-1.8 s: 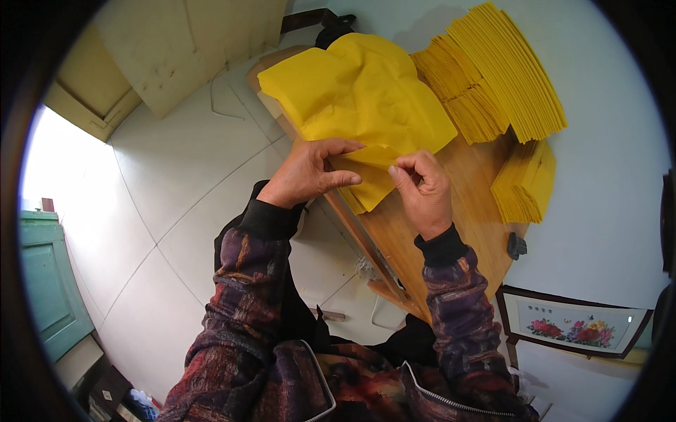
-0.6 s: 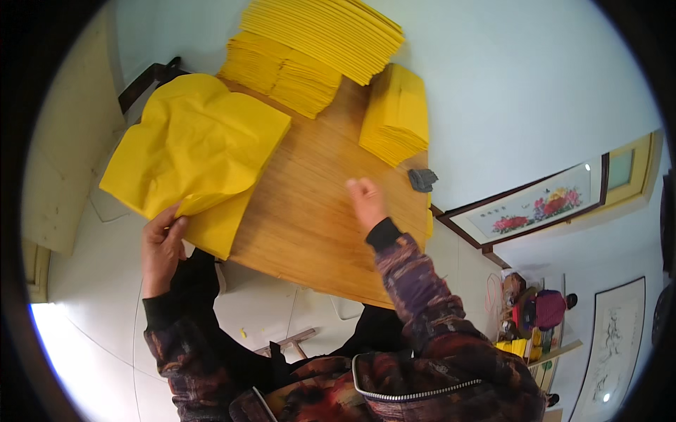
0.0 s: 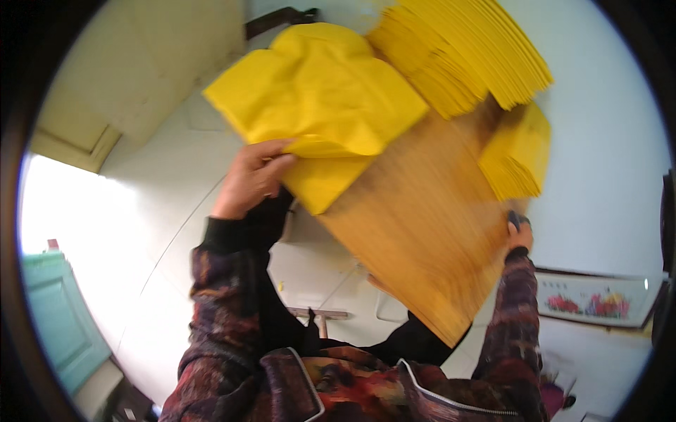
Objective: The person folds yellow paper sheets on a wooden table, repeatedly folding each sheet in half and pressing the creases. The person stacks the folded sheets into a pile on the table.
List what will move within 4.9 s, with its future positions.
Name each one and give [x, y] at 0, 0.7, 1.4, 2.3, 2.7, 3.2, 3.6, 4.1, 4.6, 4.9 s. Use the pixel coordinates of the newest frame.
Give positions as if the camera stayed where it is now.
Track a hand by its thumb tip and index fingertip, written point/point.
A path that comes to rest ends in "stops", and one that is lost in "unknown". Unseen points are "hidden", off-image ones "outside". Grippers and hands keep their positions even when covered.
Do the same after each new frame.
bunch of unfolded yellow paper sheets: [317, 101] [303, 105] stops
left hand: [289, 157]/[294, 151] [303, 152]/[309, 142] [301, 158]/[311, 146] [305, 154]/[311, 140] [305, 157]/[314, 145] [306, 157]/[315, 143] [305, 157]/[313, 146] [306, 162]/[314, 148] [306, 155]/[315, 142] [304, 155]/[315, 142]
right hand: [508, 226]/[516, 224] [349, 190]/[339, 180] [354, 171]/[357, 170] [348, 187]/[348, 181] [348, 171]/[356, 173] [350, 198]/[344, 187] [347, 189]/[351, 184] [348, 168]/[356, 167] [349, 192]/[349, 185] [349, 187]/[353, 184]

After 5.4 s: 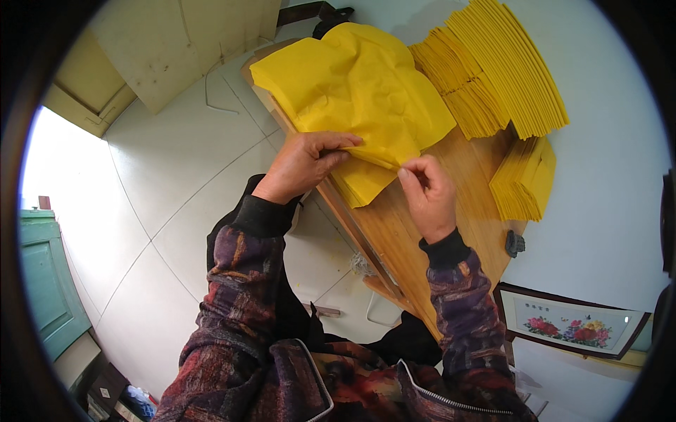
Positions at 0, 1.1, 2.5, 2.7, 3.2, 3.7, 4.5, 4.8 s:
bunch of unfolded yellow paper sheets: [354, 100] [353, 101] [366, 101] [368, 101] [358, 102] [353, 101] stops
left hand: [347, 153]/[355, 143] [350, 161]/[359, 147] [324, 153]/[335, 140] [319, 149]/[329, 135] [342, 153]/[352, 140] [346, 151]/[357, 140] [350, 161]/[360, 148] [347, 156]/[357, 145]
right hand: [398, 176]/[403, 174] [387, 174]/[394, 176] [484, 222]/[483, 225] [509, 243]/[512, 244] [505, 240]/[514, 242] [378, 195]/[373, 184] [385, 183]/[392, 181] [391, 192]/[398, 175]

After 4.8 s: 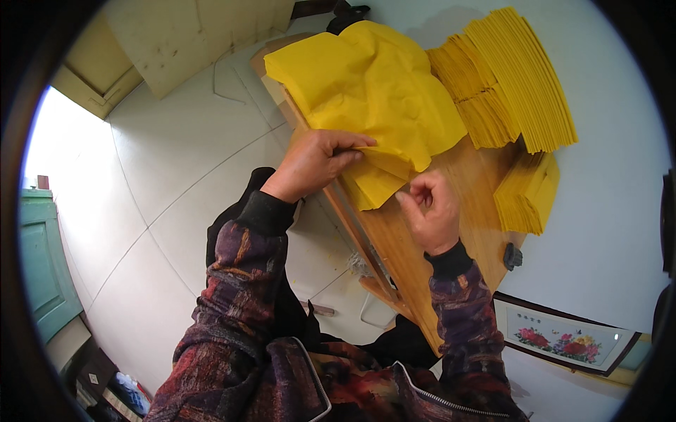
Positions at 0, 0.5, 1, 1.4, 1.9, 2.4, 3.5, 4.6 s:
left hand: [357, 157]/[368, 146] [358, 155]/[370, 146] [354, 167]/[371, 146] [358, 155]/[366, 146] [358, 163]/[367, 144] [355, 161]/[369, 146] [359, 157]/[365, 145] [354, 175]/[366, 144]
right hand: [399, 197]/[407, 180] [393, 193]/[396, 190] [394, 191]/[402, 185] [392, 195]/[400, 184] [393, 192]/[399, 188] [395, 191]/[401, 176] [388, 194]/[396, 193] [390, 192]/[402, 190]

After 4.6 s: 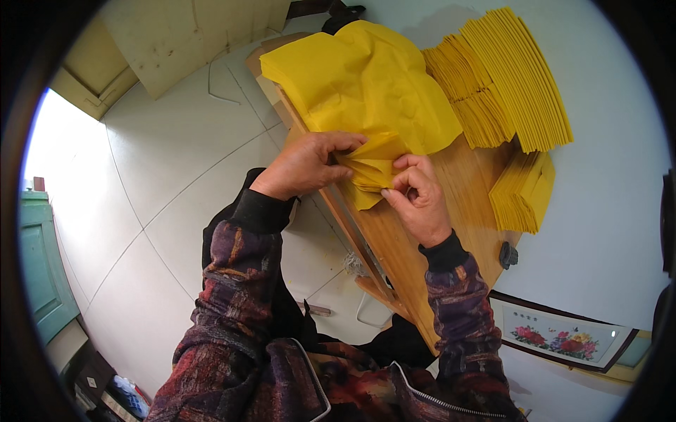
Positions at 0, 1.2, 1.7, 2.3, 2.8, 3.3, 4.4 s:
left hand: [350, 176]/[362, 144] [353, 157]/[362, 144] [357, 160]/[360, 144] [350, 162]/[363, 147] [355, 157]/[362, 145] [357, 155]/[360, 144] [355, 149]/[353, 146]
right hand: [386, 192]/[398, 190] [384, 201]/[384, 191] [385, 192]/[393, 191] [388, 194]/[397, 176] [385, 199]/[387, 191] [389, 197]/[396, 195] [496, 249]/[507, 247]

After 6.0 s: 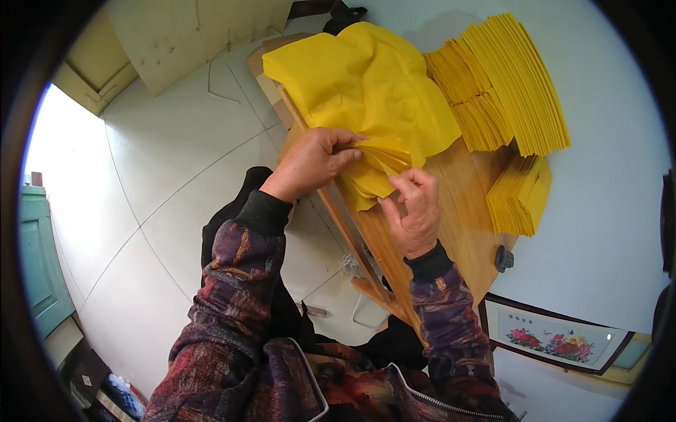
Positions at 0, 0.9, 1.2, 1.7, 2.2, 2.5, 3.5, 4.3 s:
left hand: [356, 154]/[360, 146] [354, 163]/[362, 146] [352, 162]/[363, 148] [359, 154]/[360, 146] [347, 165]/[362, 147] [347, 159]/[363, 144] [352, 161]/[362, 145] [358, 155]/[365, 143]

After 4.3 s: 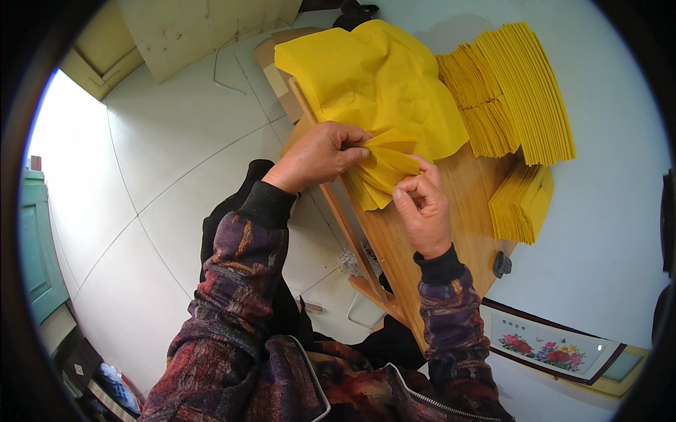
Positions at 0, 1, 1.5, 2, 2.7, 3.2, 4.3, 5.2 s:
right hand: [395, 192]/[398, 194] [402, 193]/[401, 191] [403, 185]/[403, 187] [395, 190]/[403, 190] [405, 176]/[414, 179] [412, 163]/[420, 167] [398, 198]/[400, 197] [418, 171]/[424, 172]

